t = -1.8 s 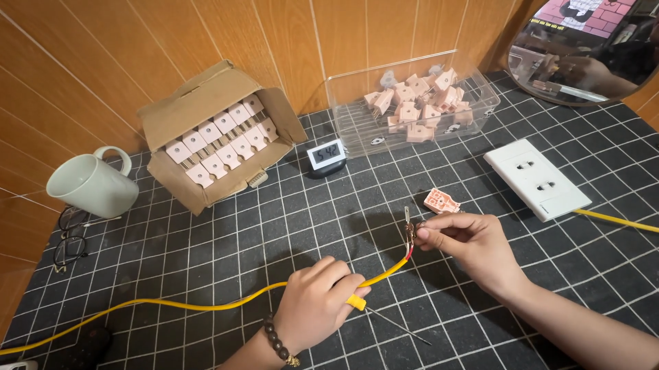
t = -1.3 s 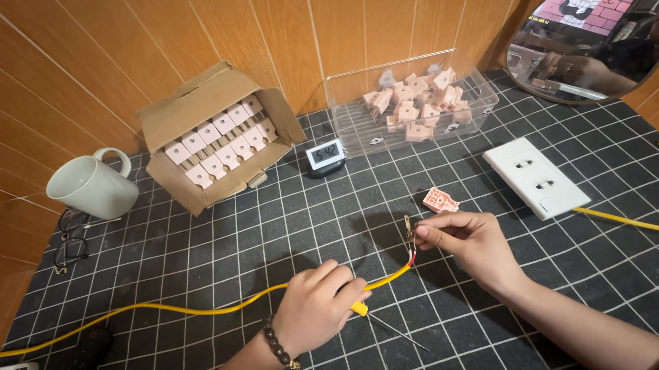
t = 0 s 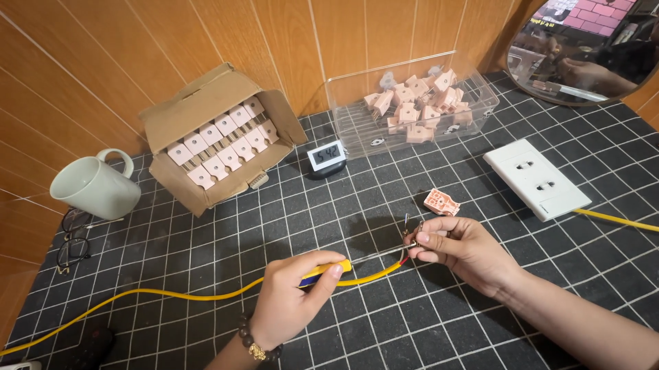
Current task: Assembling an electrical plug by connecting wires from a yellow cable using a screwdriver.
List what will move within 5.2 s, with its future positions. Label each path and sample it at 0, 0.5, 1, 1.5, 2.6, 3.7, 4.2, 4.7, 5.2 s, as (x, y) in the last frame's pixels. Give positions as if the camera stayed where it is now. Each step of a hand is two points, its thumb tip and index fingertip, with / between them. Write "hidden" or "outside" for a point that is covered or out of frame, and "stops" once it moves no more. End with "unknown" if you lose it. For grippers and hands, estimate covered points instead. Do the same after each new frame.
yellow and blue screwdriver: (342, 266) (342, 268) (344, 267) (349, 269) (323, 246) (315, 253) stops
yellow cable with metal prongs: (221, 297) (221, 297) (221, 297) (221, 298) (217, 298) (212, 295) (209, 297) (206, 300) (203, 304)
left hand: (339, 269)/(346, 261) (333, 261)/(341, 273) (353, 281)/(352, 263) (346, 279)/(357, 277) (329, 248)/(330, 238) (364, 279)/(369, 272) (366, 280)/(369, 282) (362, 275)/(368, 277) (362, 277)/(369, 276)

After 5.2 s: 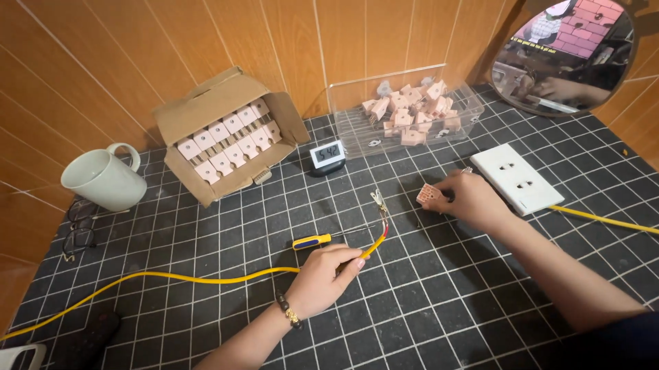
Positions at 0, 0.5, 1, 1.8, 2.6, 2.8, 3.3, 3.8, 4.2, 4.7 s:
yellow cable with metal prongs: (216, 282) (225, 284) (237, 290) (236, 303) (238, 301) (239, 303) (240, 301) (240, 300) (243, 300) (210, 298)
pink plug base half: (429, 195) (405, 214) (401, 220) (404, 223) (398, 241) (399, 242) (396, 246) (397, 246) (398, 245) (391, 253)
left hand: (363, 259)/(368, 261) (366, 263)/(377, 242) (353, 256)/(378, 245) (358, 269)/(380, 255) (393, 228)/(396, 220) (391, 225)/(396, 221) (391, 225)/(389, 231) (393, 227)/(390, 230) (392, 224)/(398, 227) (430, 206)/(436, 202)
right hand: (425, 205)/(435, 188) (397, 223)/(388, 213) (404, 224)/(385, 213) (404, 220)/(389, 215) (397, 234)/(381, 241) (398, 231)/(381, 245) (395, 237)/(378, 247) (393, 243)/(380, 246) (394, 244)/(382, 248) (385, 250)/(381, 261)

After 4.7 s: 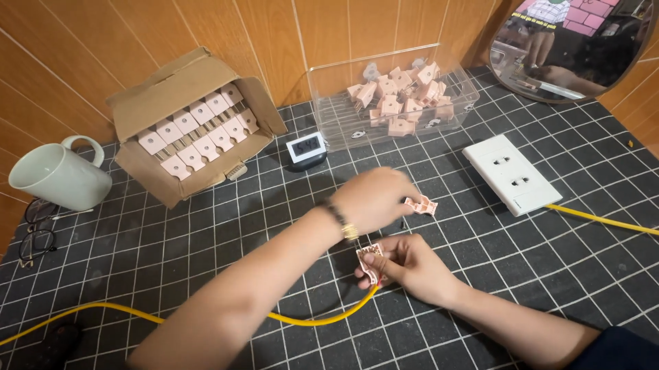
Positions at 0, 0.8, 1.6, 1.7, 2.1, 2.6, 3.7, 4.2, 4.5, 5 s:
yellow cable with metal prongs: (160, 321) (195, 317) (188, 313) (188, 309) (190, 307) (180, 321) (160, 332) (174, 310) (179, 308) (175, 318)
pink plug base half: (370, 261) (375, 254) (375, 252) (375, 248) (381, 247) (357, 359) outside (371, 247) (368, 253) (380, 239)
pink plug cover half: (421, 206) (330, 266) (368, 251) (366, 246) (376, 246) (357, 354) outside (368, 250) (365, 257) (377, 241)
small black screw: (401, 223) (401, 223) (401, 223) (401, 223) (401, 223) (401, 223) hidden (357, 262) (362, 263) (374, 246)
left hand: (414, 209)/(421, 202) (322, 272)/(325, 256) (372, 268)/(370, 245) (365, 263)/(365, 238) (374, 267)/(374, 245) (384, 233)/(394, 219) (324, 274)/(333, 279) (357, 267)/(358, 261) (363, 270)/(349, 250) (324, 247)/(322, 225)
right hand: (363, 259)/(358, 271) (370, 247)/(363, 253) (369, 258)/(354, 245) (369, 262)/(351, 240) (369, 261)/(356, 240) (369, 360)/(344, 341) outside/(338, 369) (365, 272)/(353, 245) (363, 279)/(352, 250) (373, 261)/(361, 251)

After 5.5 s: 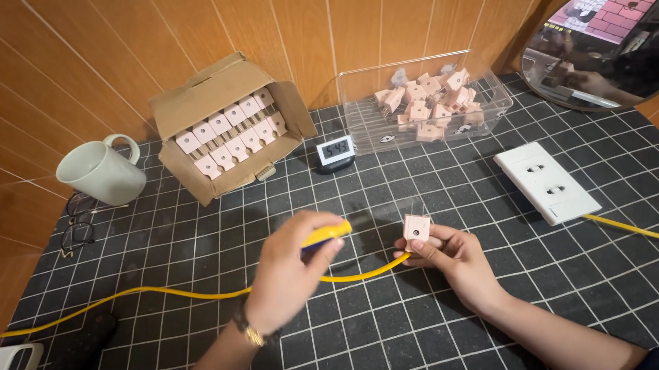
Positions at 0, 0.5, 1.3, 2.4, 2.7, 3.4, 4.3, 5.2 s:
yellow and blue screwdriver: (340, 229) (361, 263) (373, 268) (371, 269) (372, 270) (372, 267) (369, 265) (365, 257)
pink plug cover half: (416, 230) (414, 231) (411, 233) (407, 235) stops
small black screw: (416, 233) (414, 235) (411, 237) (406, 239) stops
left hand: (340, 243)/(339, 221) (361, 264)/(358, 262) (354, 275)/(374, 263) (377, 279)/(371, 263) (369, 277)/(371, 269) (378, 278)/(371, 270) (366, 270)/(365, 280) (354, 264)/(368, 254)
right hand: (412, 244)/(401, 233) (410, 245)/(398, 238) (410, 248)/(402, 228) (405, 253)/(400, 228) stops

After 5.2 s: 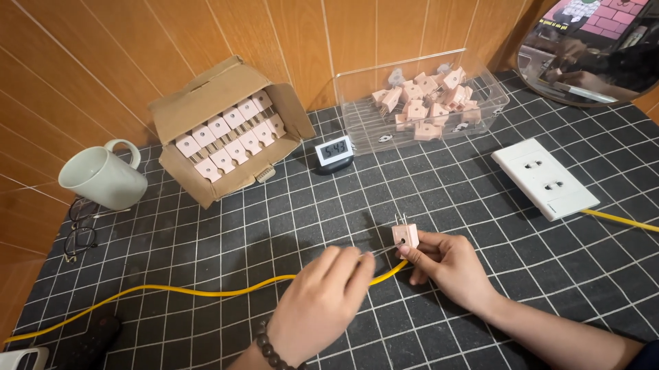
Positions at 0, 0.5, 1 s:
yellow and blue screwdriver: (364, 258) (309, 215) (300, 226)
yellow cable with metal prongs: (216, 294) (214, 295) (221, 317)
pink plug base half: (410, 235) (406, 233) (421, 244)
left hand: (354, 265)/(367, 255) (310, 220)/(311, 205) outside/(443, 369)
right hand: (401, 252)/(392, 242) (402, 248)/(389, 237) (425, 250)/(391, 224)

